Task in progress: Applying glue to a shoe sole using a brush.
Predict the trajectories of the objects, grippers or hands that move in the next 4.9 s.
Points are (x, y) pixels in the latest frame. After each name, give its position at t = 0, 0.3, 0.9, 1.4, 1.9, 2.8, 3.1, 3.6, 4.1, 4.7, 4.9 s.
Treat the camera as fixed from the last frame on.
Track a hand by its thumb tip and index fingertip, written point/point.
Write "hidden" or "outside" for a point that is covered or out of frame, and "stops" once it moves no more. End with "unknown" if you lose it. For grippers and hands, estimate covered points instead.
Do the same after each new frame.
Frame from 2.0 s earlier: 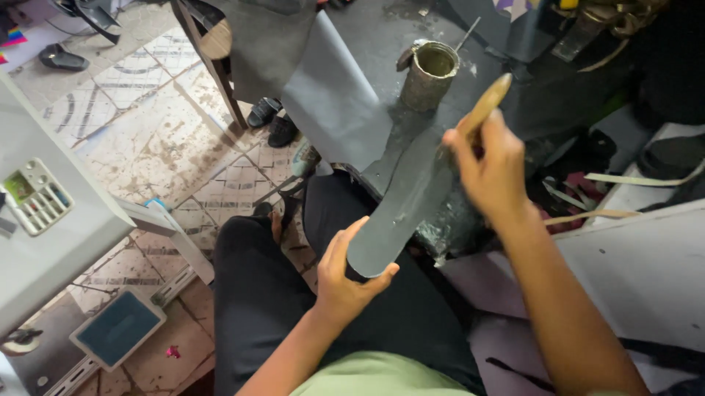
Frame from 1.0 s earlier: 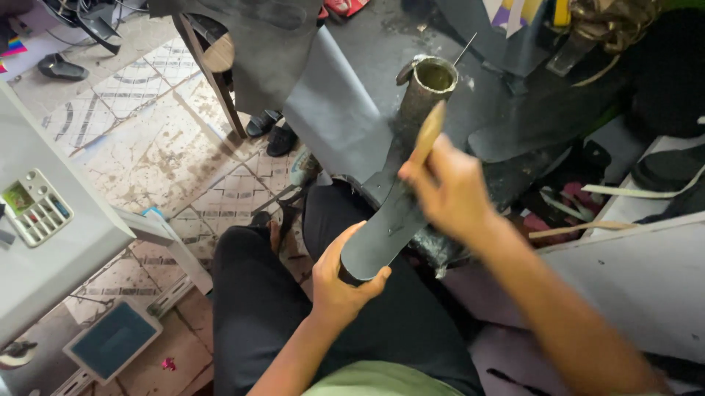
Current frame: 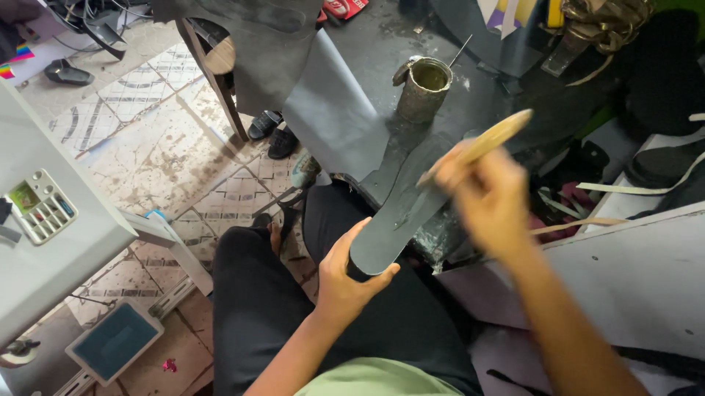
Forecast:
wooden-handled glue brush: (478, 147) (416, 217) (479, 144) (485, 141) (480, 139) (442, 176) (542, 45) (433, 52) (432, 52) (476, 41) (468, 60)
right hand: (444, 170)/(447, 162) (400, 232)/(399, 230) (454, 161)/(465, 149) (448, 162)/(463, 160) (439, 158)/(453, 155) (425, 180)/(444, 157) (515, 54)/(522, 46) (418, 64)/(436, 61) (418, 67)/(437, 68) (483, 23)/(480, 38) (477, 43)/(475, 60)

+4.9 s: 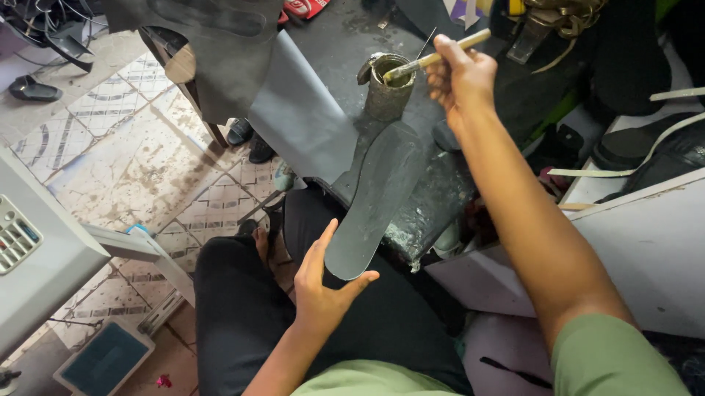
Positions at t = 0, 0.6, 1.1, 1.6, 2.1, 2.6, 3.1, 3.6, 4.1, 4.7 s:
wooden-handled glue brush: (435, 56) (462, 50) (505, 40) (377, 220) (375, 220) (378, 197) (358, 215) (372, 174) (355, 194) (380, 189)
dark grey shoe sole: (374, 200) (373, 200) (376, 199) (380, 191) (385, 186) (380, 186) (386, 177) (370, 205) (371, 201) (374, 189)
left hand: (378, 274)/(334, 220) (379, 274)/(334, 220) (384, 276)/(337, 217) (386, 268)/(352, 218) stops

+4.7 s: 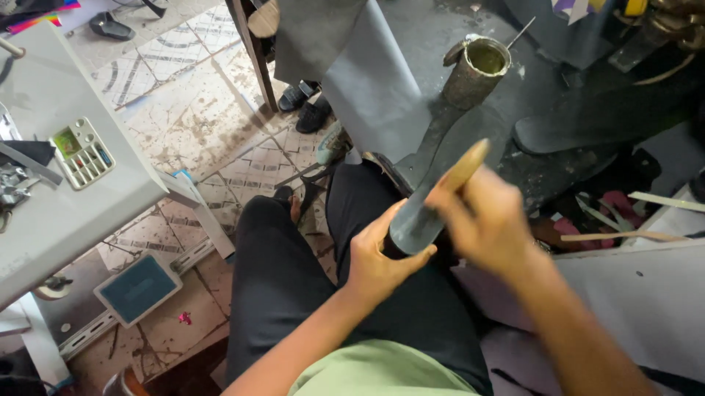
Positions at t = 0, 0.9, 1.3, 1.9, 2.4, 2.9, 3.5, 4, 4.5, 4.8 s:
wooden-handled glue brush: (457, 176) (458, 207) (474, 192) (476, 199) (470, 215) (510, 160) (503, 172) (497, 148) (490, 139) (500, 137)
dark grey shoe sole: (441, 176) (448, 177) (448, 180) (451, 180) (451, 181) (450, 180) (443, 190) stops
right hand: (426, 206)/(434, 195) (439, 216)/(447, 205) (446, 216)/(454, 202) (451, 225)/(455, 215) (454, 228)/(457, 222) (470, 188)/(482, 177) (475, 185)/(488, 173) (461, 185)/(472, 174) (462, 159)/(478, 153) (473, 153)/(490, 145)

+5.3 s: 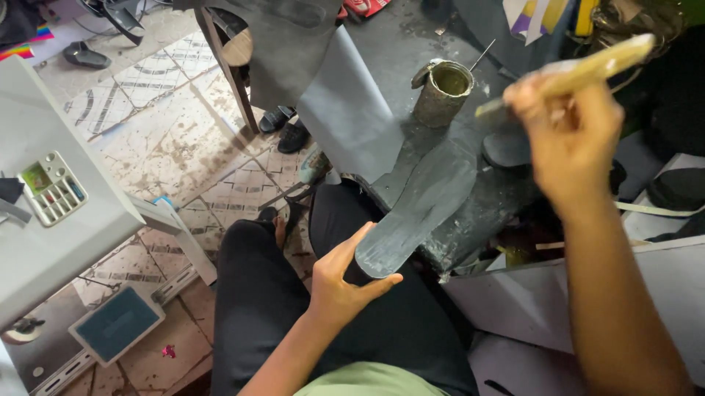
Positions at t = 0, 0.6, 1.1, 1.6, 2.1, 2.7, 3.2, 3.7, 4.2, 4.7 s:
wooden-handled glue brush: (556, 80) (465, 47) (456, 55) (484, 49) (488, 78) (496, 113) (508, 164) (437, 196) (438, 161) (462, 135)
right hand: (515, 91)/(527, 89) (448, 62)/(464, 54) (444, 61)/(462, 59) (487, 35)/(498, 41) (506, 59)/(506, 72) (691, 3)/(675, 6) (528, 160)/(514, 157) (421, 202)/(428, 193) (418, 182)/(425, 172) (437, 149)/(447, 145)

